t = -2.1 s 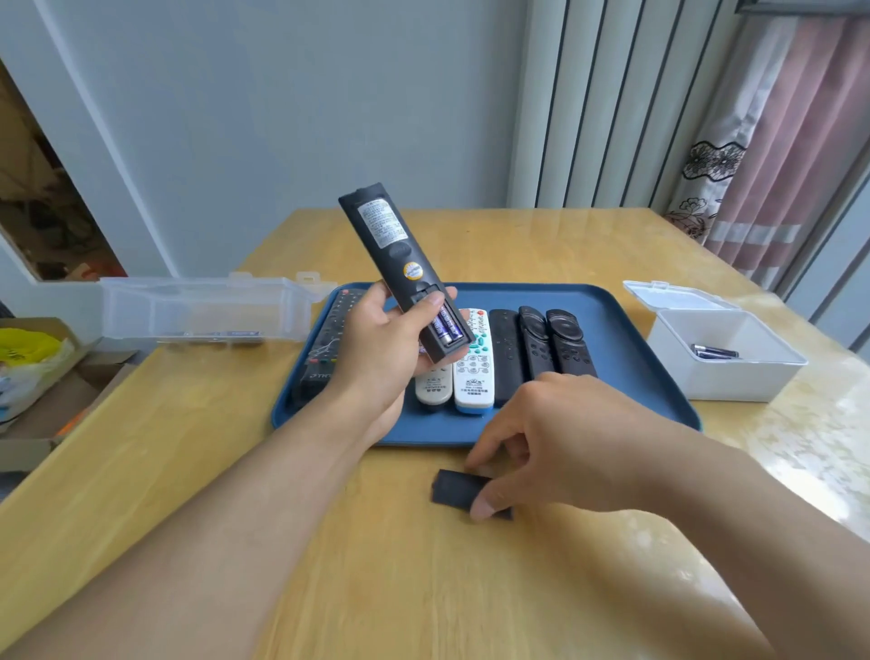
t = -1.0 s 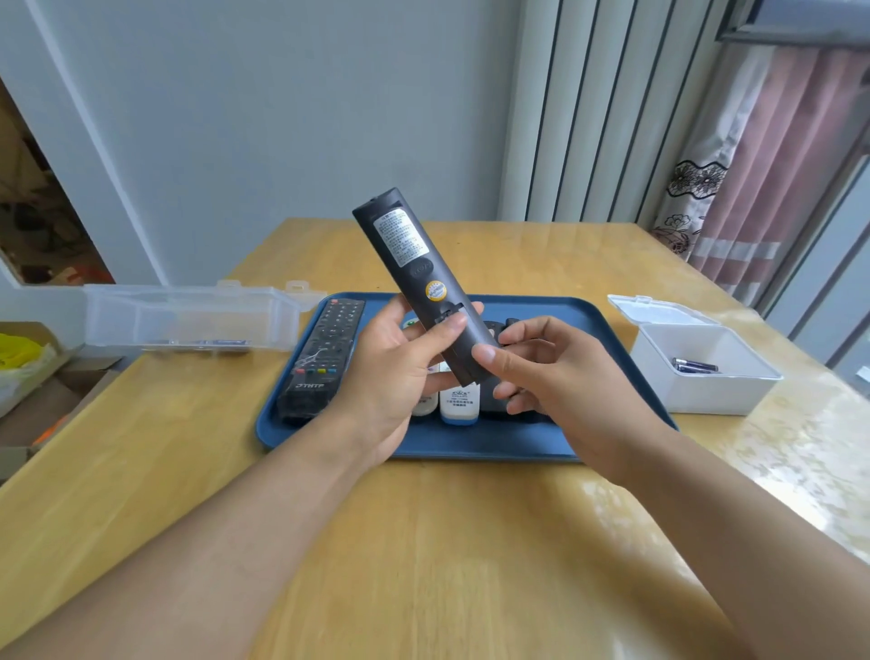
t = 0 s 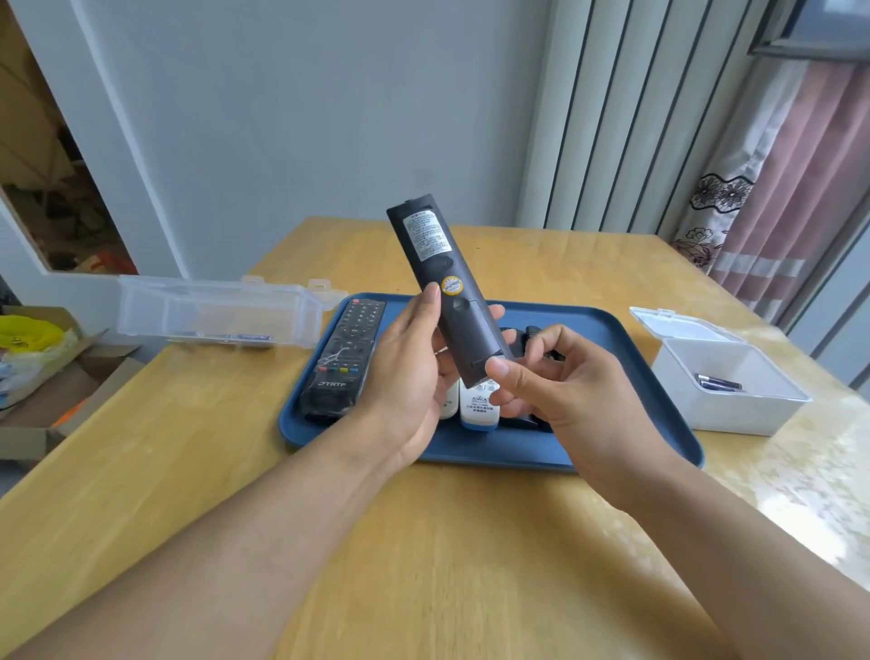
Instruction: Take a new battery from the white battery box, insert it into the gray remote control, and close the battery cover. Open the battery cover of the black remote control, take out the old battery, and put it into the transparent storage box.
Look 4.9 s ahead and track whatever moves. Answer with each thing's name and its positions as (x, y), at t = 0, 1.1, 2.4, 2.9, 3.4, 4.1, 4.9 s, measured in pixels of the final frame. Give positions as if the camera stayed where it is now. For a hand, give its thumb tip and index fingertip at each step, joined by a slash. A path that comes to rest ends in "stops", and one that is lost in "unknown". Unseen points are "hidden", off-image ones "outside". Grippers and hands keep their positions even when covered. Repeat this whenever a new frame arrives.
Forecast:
gray remote with white face and orange buttons: (447, 290) (390, 331) (379, 341) (380, 341) (383, 333) stops
rounded black remote with gray face: (450, 400) (450, 400) (450, 400) (450, 400) (450, 400) (450, 400) (414, 377)
left hand: (433, 287)/(474, 298) (422, 352)/(412, 345) (425, 382)/(428, 342) (388, 365)/(403, 335) (423, 352)/(407, 334) (405, 362)/(412, 328) (388, 358)/(408, 326)
right hand: (495, 361)/(530, 363) (436, 426)/(437, 379) (438, 420)/(444, 377) (421, 413)/(437, 374) (489, 368)/(515, 338) (411, 421)/(411, 364) (389, 426)/(444, 437)

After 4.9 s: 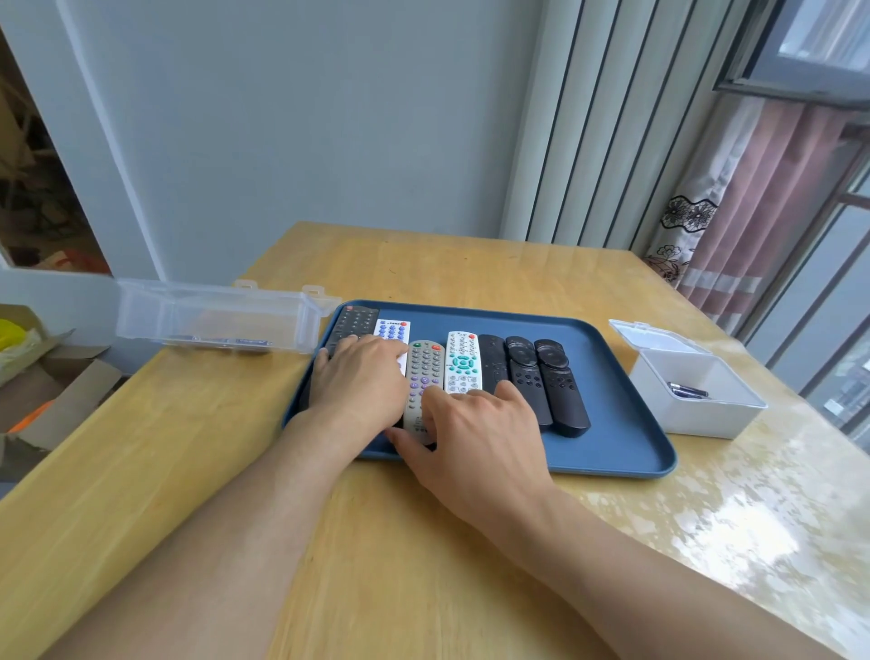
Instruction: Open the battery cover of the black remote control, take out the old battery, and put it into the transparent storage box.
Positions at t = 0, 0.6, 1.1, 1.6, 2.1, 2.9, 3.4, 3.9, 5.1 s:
rounded black remote with gray face: (423, 384) (434, 371) (460, 288) (465, 296) (487, 330) (432, 316) (453, 316) (484, 334) (478, 330)
black battery cover with white label: hidden hidden (468, 316) (487, 322) (469, 361) (476, 437) (515, 509) stops
pair of purple batteries: hidden hidden hidden hidden hidden (424, 337) (448, 341) (483, 359) (481, 359)
left hand: (386, 364)/(404, 333) (399, 353)/(399, 339) (432, 301)/(465, 317) (465, 308)/(472, 311) (459, 312)/(495, 330) (406, 302)/(441, 317) (428, 304)/(469, 320) (465, 320)/(501, 326) (465, 320)/(496, 328)
right hand: (392, 430)/(444, 439) (440, 386)/(481, 403) (511, 327)/(486, 346) (497, 329)/(485, 367) (501, 343)/(495, 328) (467, 420)/(489, 403) (476, 386)/(478, 379) (480, 378)/(484, 337) (492, 364)/(487, 335)

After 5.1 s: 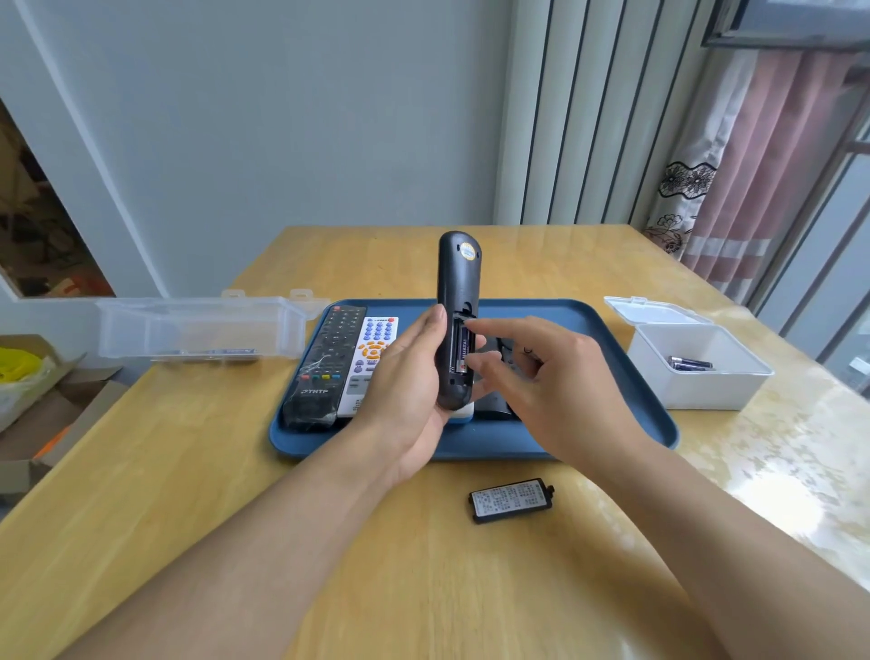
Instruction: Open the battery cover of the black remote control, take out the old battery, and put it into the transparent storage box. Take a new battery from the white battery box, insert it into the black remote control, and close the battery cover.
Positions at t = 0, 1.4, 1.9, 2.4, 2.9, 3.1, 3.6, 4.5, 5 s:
rounded black remote with gray face: (457, 320) (438, 328) (435, 335) (415, 362) (414, 403) stops
pair of purple batteries: (462, 350) (496, 339) hidden hidden hidden (468, 404) (432, 335) (241, 355) (248, 360)
transparent storage box: (204, 328) (204, 328) (204, 328) (204, 328) (204, 328) (204, 328) (204, 328) (228, 356) (255, 357)
left hand: (443, 310)/(478, 316) (426, 305)/(452, 336) (428, 321)/(449, 335) (384, 301)/(353, 288) (366, 289)/(356, 271) (371, 292)/(361, 274) (227, 282)/(207, 250) (142, 310)/(154, 287) (145, 309)/(157, 286)
right hand: (474, 354)/(467, 324) (507, 310)/(502, 331) (455, 358)/(468, 359) (406, 428)/(416, 375) (394, 464)/(409, 413) (408, 450)/(420, 407) (438, 347)/(411, 348) (264, 341)/(246, 359) (286, 311)/(257, 328)

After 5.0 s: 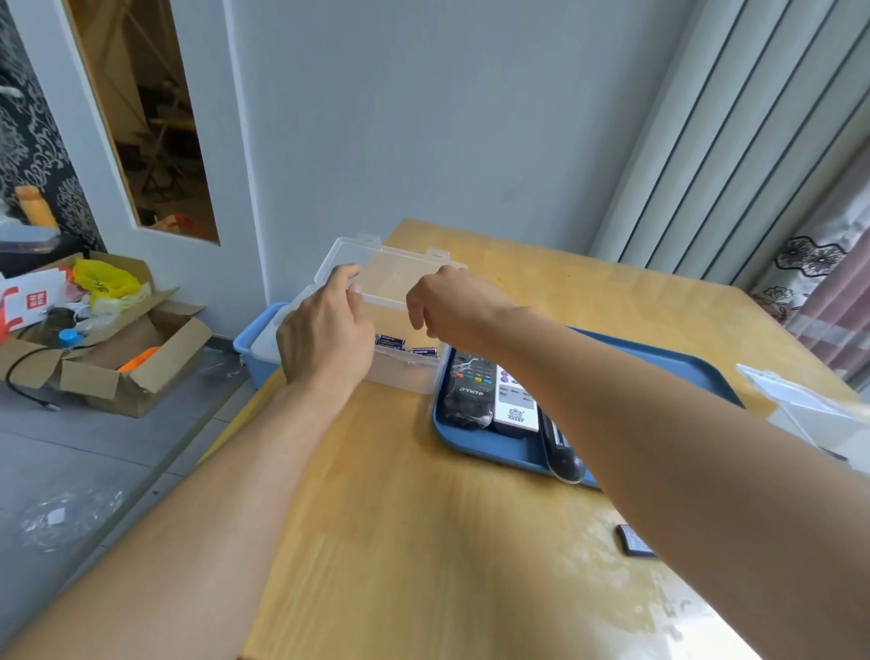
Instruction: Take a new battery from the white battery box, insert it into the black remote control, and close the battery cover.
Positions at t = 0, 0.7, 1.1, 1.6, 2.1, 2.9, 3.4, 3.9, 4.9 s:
rounded black remote with gray face: (559, 444) (559, 444) (559, 444) (559, 444) (559, 444) (559, 444) (559, 444) (577, 410) (676, 376)
black and gold battery: hidden hidden hidden (822, 464) (822, 464) (842, 436) (855, 423) (717, 408) (702, 386)
black and gold battery: hidden hidden hidden (828, 466) (828, 466) (854, 439) (864, 455) hidden hidden
transparent storage box: (381, 337) (313, 314) stops
white battery box: (818, 425) (818, 425) (832, 448) outside (863, 445) (825, 452) (839, 452) stops
left hand: (347, 283)/(352, 263) (695, 390)/(701, 362) (863, 505)/(824, 365) (843, 497)/outside (847, 494)/(866, 362) (840, 481)/(802, 365) (767, 427)/(755, 408) (608, 429)/(554, 385) (679, 392)/(702, 387)
right hand: (452, 311)/(419, 319) (783, 360)/(767, 357) (841, 433)/(822, 424) (866, 442)/(848, 428) (827, 457)/(818, 456) (854, 415)/(855, 408) (861, 410)/(825, 389) (729, 383)/(718, 398) (709, 394)/(729, 382)

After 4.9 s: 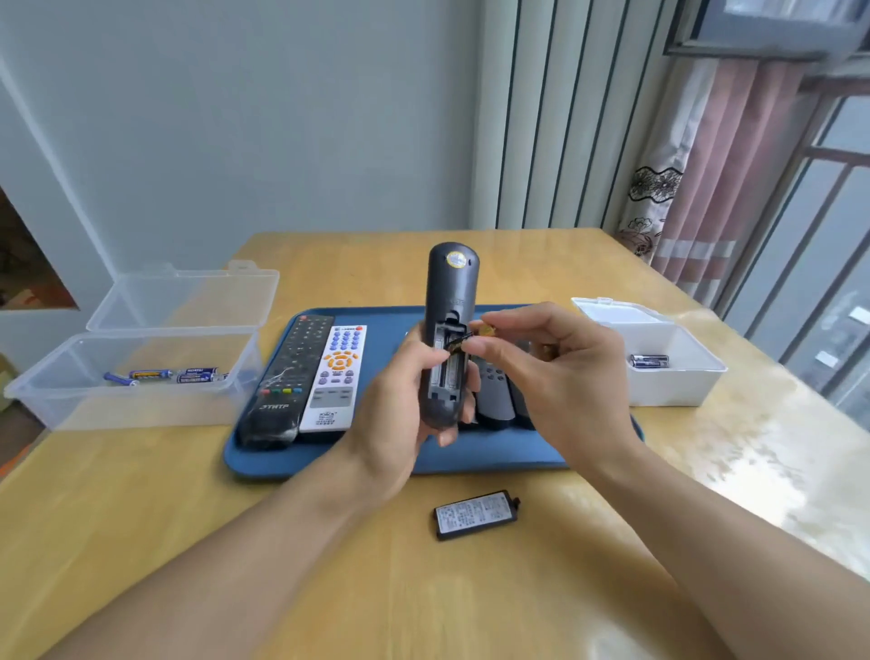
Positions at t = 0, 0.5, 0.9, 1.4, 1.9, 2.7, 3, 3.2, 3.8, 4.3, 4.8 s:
rounded black remote with gray face: (447, 335) (448, 364) (458, 369) (456, 377) (410, 346) (398, 335) (407, 345) (409, 341) (409, 351) (406, 350) (424, 354)
black and gold battery: (465, 339) (454, 369) (456, 388) (453, 395) (420, 367) (407, 360) (417, 371) (410, 368) (435, 379) (427, 370) (439, 384)
black and gold battery: hidden hidden hidden hidden (518, 354) (466, 349) (467, 344) (467, 343) (457, 359) (442, 373) (452, 381)
left hand: (454, 350)/(480, 338) (439, 351)/(485, 355) (450, 362)/(480, 337) (450, 358)/(486, 361) (417, 332)/(444, 334) (408, 337)/(414, 324) (411, 334)/(426, 329) (406, 331)/(417, 334) (430, 344)/(434, 337) (435, 356)/(431, 340) (445, 360)/(451, 337)
right hand: (470, 346)/(487, 327) (455, 365)/(463, 341) (455, 368)/(462, 351) (458, 377)/(454, 359) (495, 343)/(485, 324) (473, 355)/(450, 332) (475, 347)/(448, 334) (478, 347)/(458, 338) (460, 367)/(486, 365) (448, 391)/(445, 370) (446, 397)/(483, 378)

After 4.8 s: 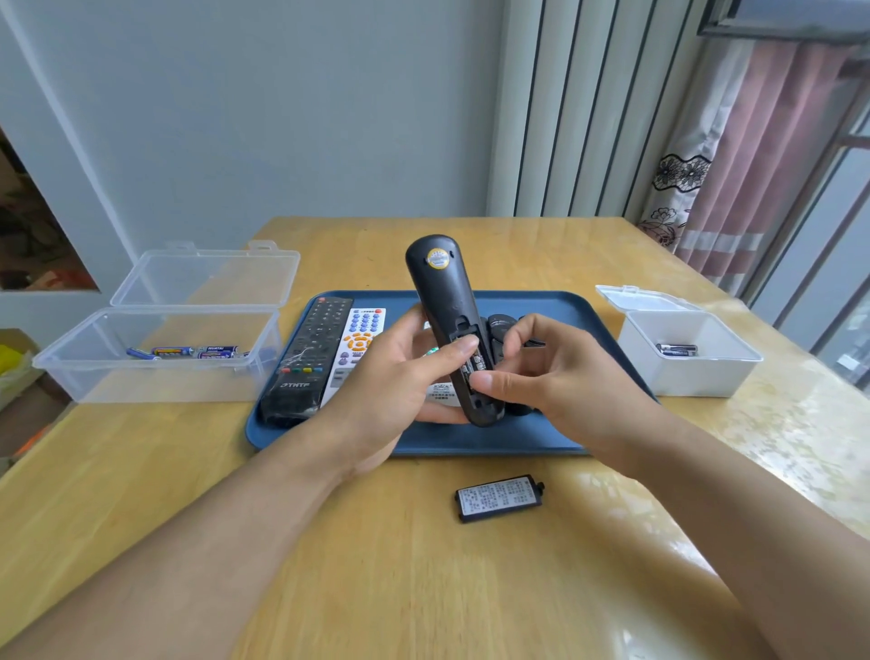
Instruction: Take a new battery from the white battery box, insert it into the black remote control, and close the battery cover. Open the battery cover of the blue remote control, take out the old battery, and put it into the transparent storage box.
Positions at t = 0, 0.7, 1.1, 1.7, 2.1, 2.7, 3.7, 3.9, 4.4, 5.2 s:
rounded black remote with gray face: (455, 329) (424, 309) (442, 312) (469, 330) (477, 341) (483, 327) (425, 333) (412, 346) (397, 357) (399, 363)
black battery cover with white label: (498, 497) (496, 499) (500, 371) (507, 322) (488, 362) (489, 363) hidden hidden hidden hidden
black and gold battery: (465, 365) (427, 336) (440, 338) (462, 367) (472, 344) hidden hidden hidden hidden hidden
black and gold battery: (478, 362) (440, 333) (453, 337) (476, 367) hidden hidden hidden hidden hidden hidden
white and blue remote with teal buttons: (440, 382) (440, 382) (440, 382) (440, 382) (440, 382) (440, 382) (440, 382) (440, 382) (440, 382) (407, 382)
left hand: (472, 340)/(478, 317) (435, 293)/(448, 276) (434, 304)/(465, 300) (473, 330)/(498, 309) (468, 331)/(506, 324) (472, 320)/(505, 312) (390, 277)/(438, 324) (360, 270)/(373, 284) (364, 325)/(378, 303) (403, 350)/(398, 339)
right hand: (473, 378)/(510, 360) (483, 522)/(475, 476) (480, 394)/(491, 380) (521, 320)/(520, 290) (491, 346)/(493, 319) (495, 348)/(555, 341) (425, 352)/(424, 315) (401, 364)/(407, 334) (384, 408)/(392, 372) (390, 419)/(452, 419)

